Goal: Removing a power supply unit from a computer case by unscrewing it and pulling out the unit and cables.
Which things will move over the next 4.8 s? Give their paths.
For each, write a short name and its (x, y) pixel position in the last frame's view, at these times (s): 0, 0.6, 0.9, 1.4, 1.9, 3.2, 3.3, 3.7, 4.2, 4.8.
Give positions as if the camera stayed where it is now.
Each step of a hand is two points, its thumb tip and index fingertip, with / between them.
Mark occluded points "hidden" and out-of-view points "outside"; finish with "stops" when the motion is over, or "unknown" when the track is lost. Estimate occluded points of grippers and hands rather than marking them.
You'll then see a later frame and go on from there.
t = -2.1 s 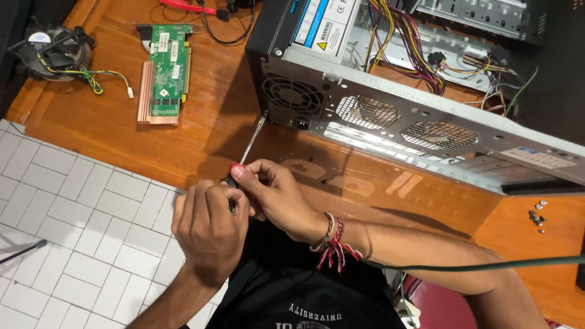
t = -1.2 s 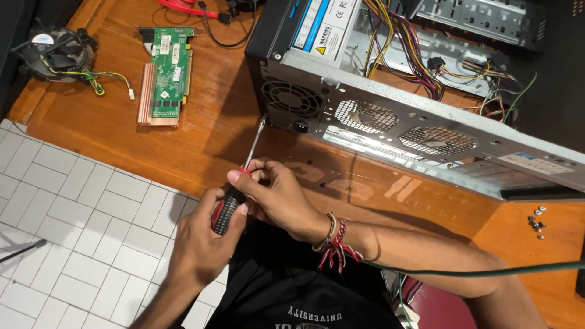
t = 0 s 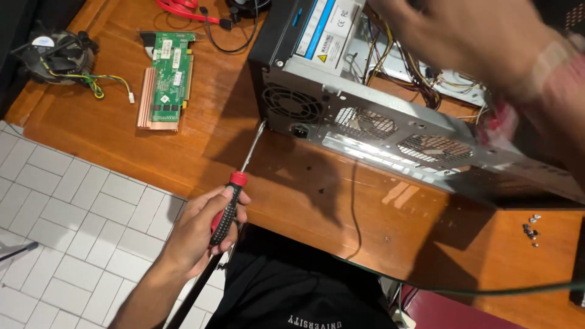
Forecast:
left hand: (230, 190)/(248, 204) (239, 197)/(238, 186) (242, 195)/(236, 183) (232, 189)/(244, 186) (235, 183)/(224, 165) (231, 183)/(231, 162) (235, 184)/(230, 160) (237, 188)/(232, 161) (239, 193)/(222, 165) (243, 184)/(247, 162)
right hand: outside/(394, 14) outside/(364, 19) outside/(357, 5) outside outside/(363, 4) outside/(363, 17) outside/(364, 17) outside/(367, 20) stops

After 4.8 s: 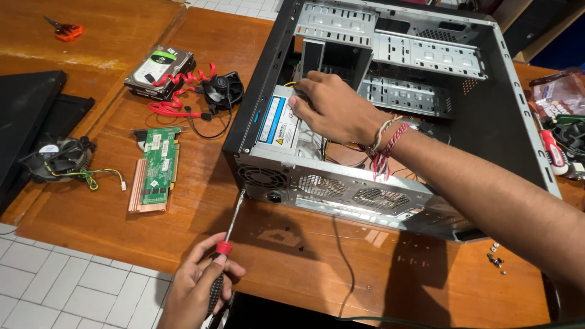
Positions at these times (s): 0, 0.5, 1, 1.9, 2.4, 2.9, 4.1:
red and black screwdriver: (224, 248) (224, 248) (226, 248) (222, 248) (225, 249) (227, 248) (235, 272)
left hand: (224, 256)/(227, 234) (226, 262)/(226, 236) (229, 262)/(220, 234) (223, 258)/(218, 234) (226, 261)/(221, 232) (227, 260)/(220, 230) (239, 277)/(236, 265)
right hand: (288, 98)/(306, 115) (288, 98)/(307, 113) (289, 99)/(307, 114) (289, 117)/(302, 103) (275, 227)/(283, 233) (310, 230)/(290, 228) (296, 230)/(295, 213)

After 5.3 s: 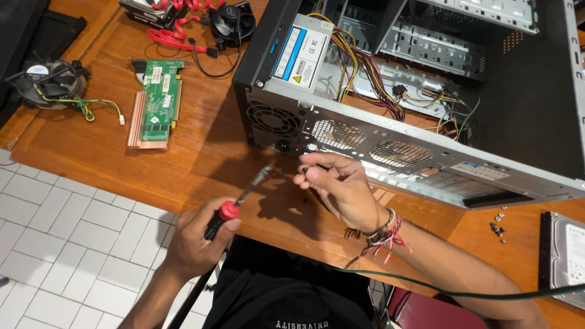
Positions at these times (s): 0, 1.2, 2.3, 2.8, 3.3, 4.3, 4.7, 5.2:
red and black screwdriver: (230, 209) (223, 208) (231, 204) (242, 208) (246, 206) (246, 202) stops
left hand: (235, 223)/(238, 209) (229, 220)/(231, 211) (235, 215)/(238, 208) (247, 221)/(244, 218) (251, 217)/(249, 214) (252, 213)/(251, 209) (253, 213)/(254, 202) (250, 213)/(256, 204)
right hand: (310, 175)/(302, 159) (316, 170)/(305, 171) (302, 171)/(295, 164) (306, 171)/(298, 171) (309, 170)/(299, 169) (307, 167)/(299, 169) (307, 166)/(297, 164) (305, 161)/(296, 156)

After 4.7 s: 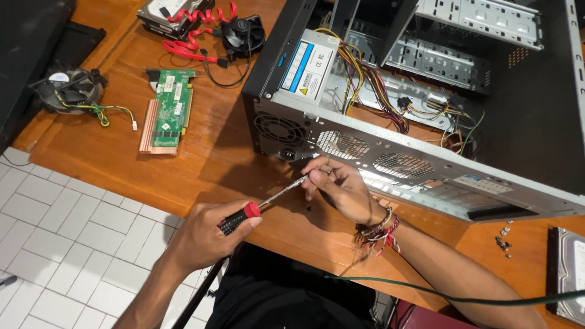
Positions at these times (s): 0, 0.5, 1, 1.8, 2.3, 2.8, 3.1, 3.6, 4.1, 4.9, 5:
red and black screwdriver: (252, 209) (252, 208) (253, 208) (264, 220) (264, 220) (263, 221) (266, 217) (270, 213) stops
small black screw: (307, 176) (306, 173) (305, 173) (297, 174) (293, 171) hidden hidden hidden hidden hidden hidden
left hand: (258, 221)/(260, 210) (256, 221)/(261, 212) (255, 220)/(261, 212) (264, 236)/(262, 211) (265, 234)/(257, 209) (262, 236)/(260, 211) (266, 232)/(259, 206) (270, 229)/(261, 202) (271, 228)/(263, 203) (271, 230)/(265, 197) (270, 231)/(264, 198)
right hand: (313, 176)/(302, 174) (310, 171)/(302, 166) (310, 172)/(302, 165) (300, 173)/(293, 172) (290, 181)/(289, 169) (295, 186)/(290, 174) (293, 181)/(289, 173) (295, 181)/(290, 166) (295, 185)/(290, 172) (292, 193)/(287, 167) (294, 196)/(277, 186)

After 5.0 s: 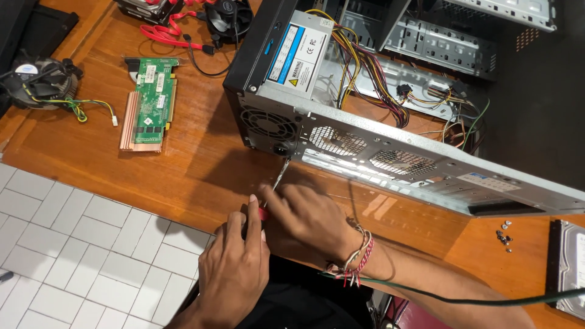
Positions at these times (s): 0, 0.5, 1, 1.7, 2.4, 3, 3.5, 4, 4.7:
left hand: (261, 233)/(253, 198) (272, 240)/(258, 196) (257, 242)/(259, 215) (260, 236)/(266, 238) (263, 241)/(255, 225) (257, 242)/(253, 225) (252, 235)/(252, 215) (259, 244)/(252, 219) (263, 237)/(261, 221)
right hand: (286, 195)/(267, 185) (272, 204)/(273, 194) (277, 202)/(273, 192) (354, 142)/(378, 99) (350, 144)/(394, 147) stops

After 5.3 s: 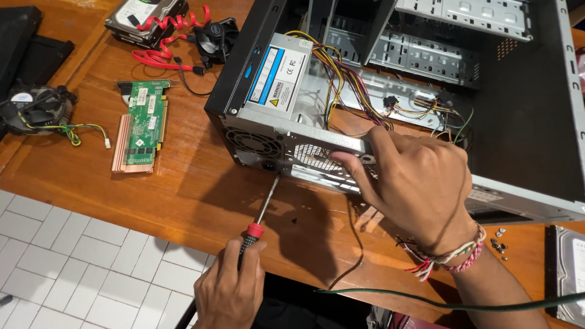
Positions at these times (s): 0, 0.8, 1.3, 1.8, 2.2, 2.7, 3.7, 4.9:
left hand: (250, 250)/(261, 242) (247, 247)/(243, 221) (263, 246)/(252, 226) (255, 255)/(256, 231) (260, 249)/(256, 223) (257, 244)/(255, 229) (233, 266)/(243, 263) (267, 270)/(245, 247)
right hand: (334, 156)/(382, 160) (335, 155)/(382, 162) (333, 154)/(383, 161) (333, 154)/(382, 159) (332, 156)/(380, 159) (324, 205)/(318, 189) (265, 244)/(248, 229) (322, 151)/(355, 136)

